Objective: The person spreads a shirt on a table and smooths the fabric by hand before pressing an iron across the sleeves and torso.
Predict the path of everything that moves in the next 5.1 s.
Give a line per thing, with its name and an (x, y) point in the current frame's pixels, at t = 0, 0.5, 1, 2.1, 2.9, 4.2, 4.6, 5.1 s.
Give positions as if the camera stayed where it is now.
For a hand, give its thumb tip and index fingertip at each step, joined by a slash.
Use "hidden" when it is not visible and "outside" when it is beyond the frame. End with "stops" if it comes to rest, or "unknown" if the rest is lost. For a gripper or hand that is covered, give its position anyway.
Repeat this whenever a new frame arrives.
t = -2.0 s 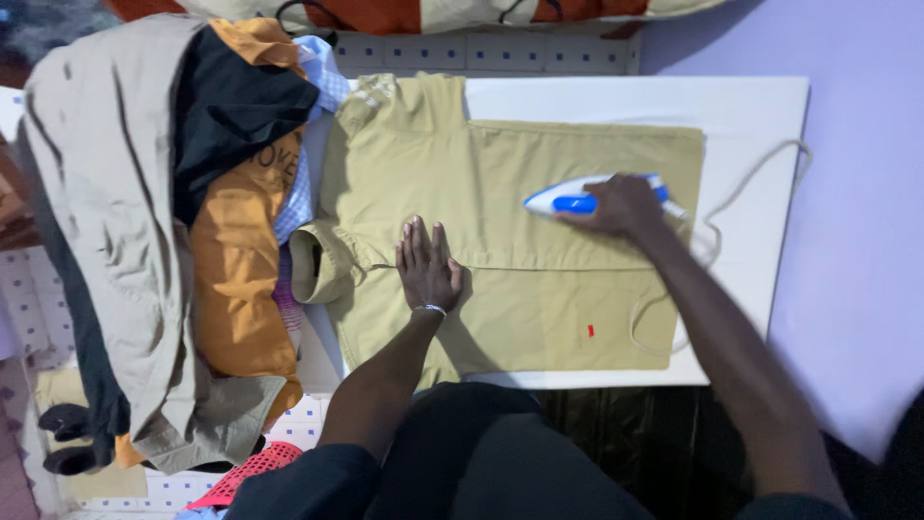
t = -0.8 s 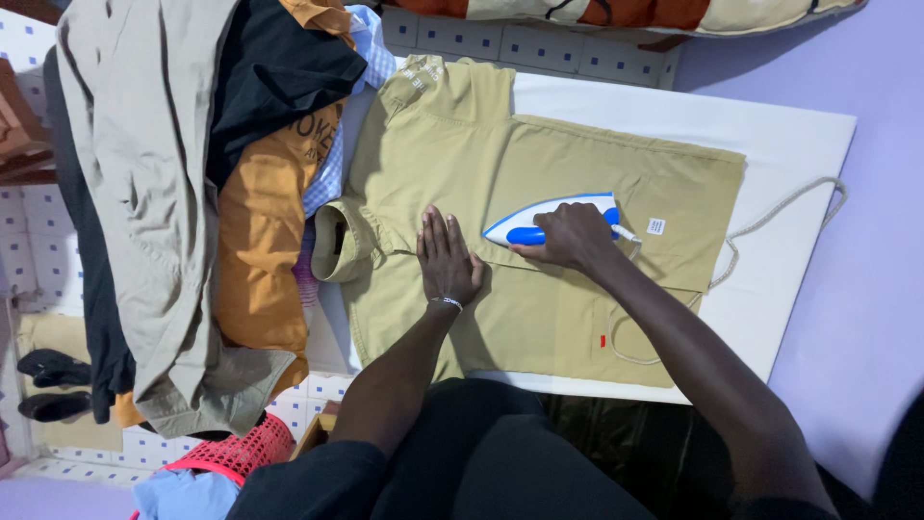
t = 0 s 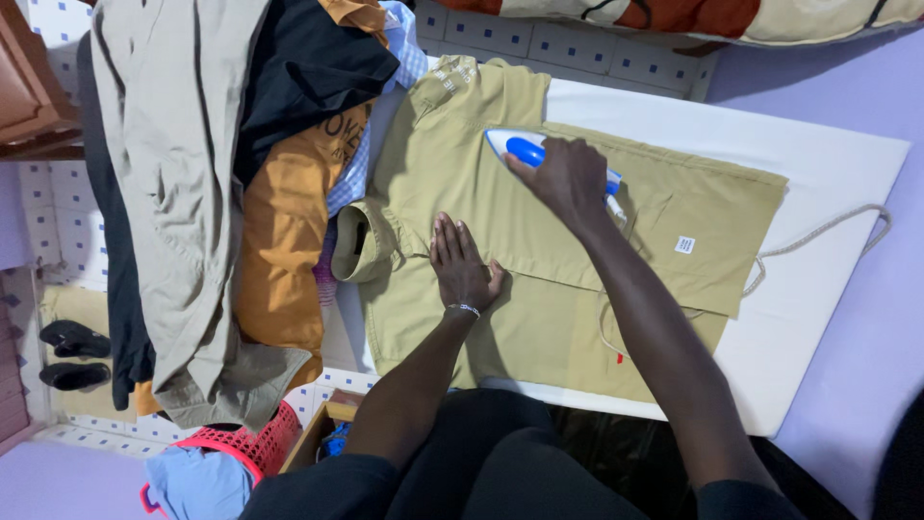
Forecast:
blue and white iron: (552, 160) (544, 166) (523, 238) (481, 185) (468, 200) (462, 224) (516, 232) (572, 216)
left hand: (494, 262)/(455, 222) (492, 262)/(454, 222) (442, 275)/(420, 243) (439, 274)/(410, 235) (439, 273)/(405, 239) (439, 275)/(417, 252) (440, 272)/(418, 249) (439, 274)/(421, 245)
right hand: (505, 160)/(542, 162) (497, 165)/(536, 161) (481, 260)/(514, 232) (438, 192)/(476, 181) (429, 219)/(462, 200) (420, 242)/(456, 225) (475, 251)/(513, 235) (532, 219)/(570, 212)

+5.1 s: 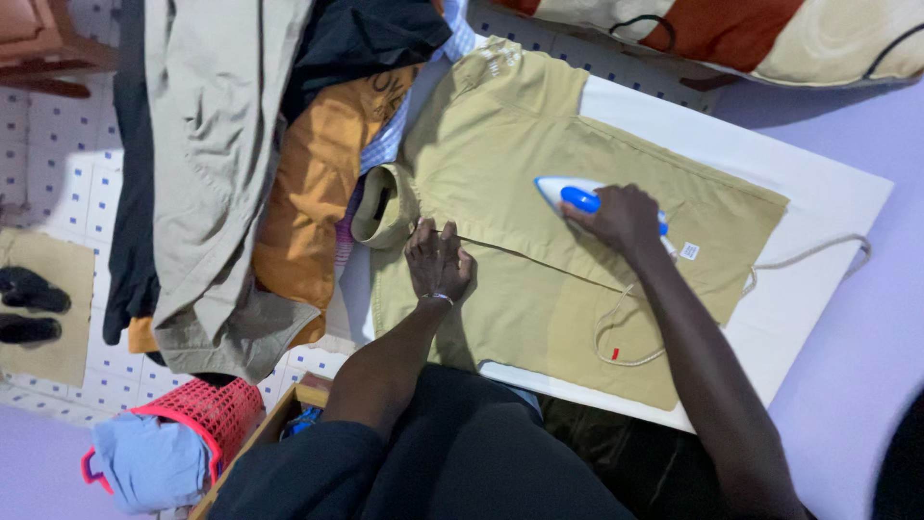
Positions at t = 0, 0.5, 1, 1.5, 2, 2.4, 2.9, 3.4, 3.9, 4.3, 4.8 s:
blue and white iron: (601, 208) (643, 248) (707, 257) (705, 233) (767, 231) (760, 251) (788, 344) (859, 360) (819, 336) (818, 333) (812, 352)
right hand: (564, 206)/(597, 205) (601, 249)/(631, 240) (709, 218)/(710, 260) (709, 196)/(720, 233) (774, 196)/(782, 237) (748, 217)/(765, 249) (769, 341)/(787, 340) (845, 367)/(866, 360) (806, 337)/(829, 322) (791, 329)/(820, 317) (554, 339)/(562, 321)

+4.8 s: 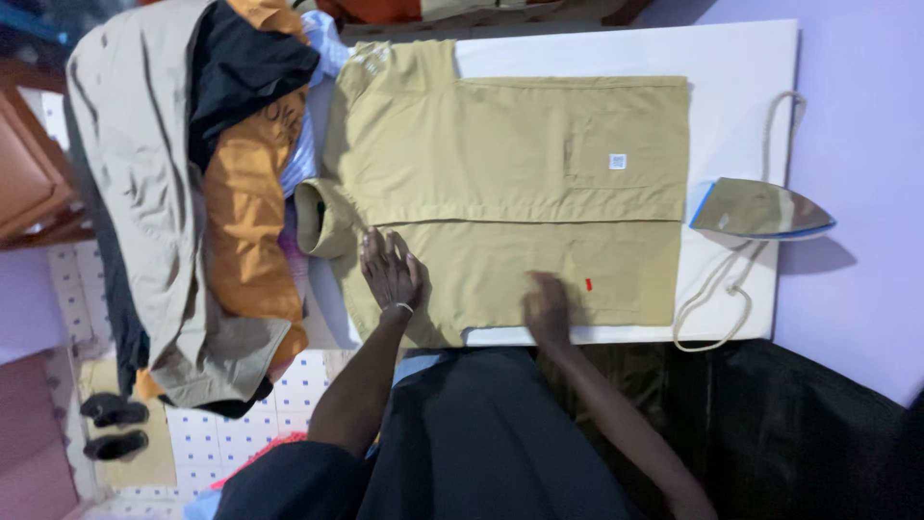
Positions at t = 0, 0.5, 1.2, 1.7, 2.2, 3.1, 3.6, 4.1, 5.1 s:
left hand: (411, 256)/(388, 230) (364, 302)/(340, 276) (346, 348)/(349, 339) (392, 356)/(400, 343) (437, 349)/(452, 328) (441, 350)/(457, 332) (431, 342)/(451, 329) (411, 297)/(420, 286) (422, 302)/(417, 287)
right hand: (531, 295)/(531, 275) (484, 326)/(483, 319) (461, 350)/(469, 344) (451, 351)/(450, 353) (436, 385)/(442, 376) (419, 494)/(424, 464) (520, 437)/(519, 406) (630, 291)/(615, 273) (633, 170)/(642, 183)

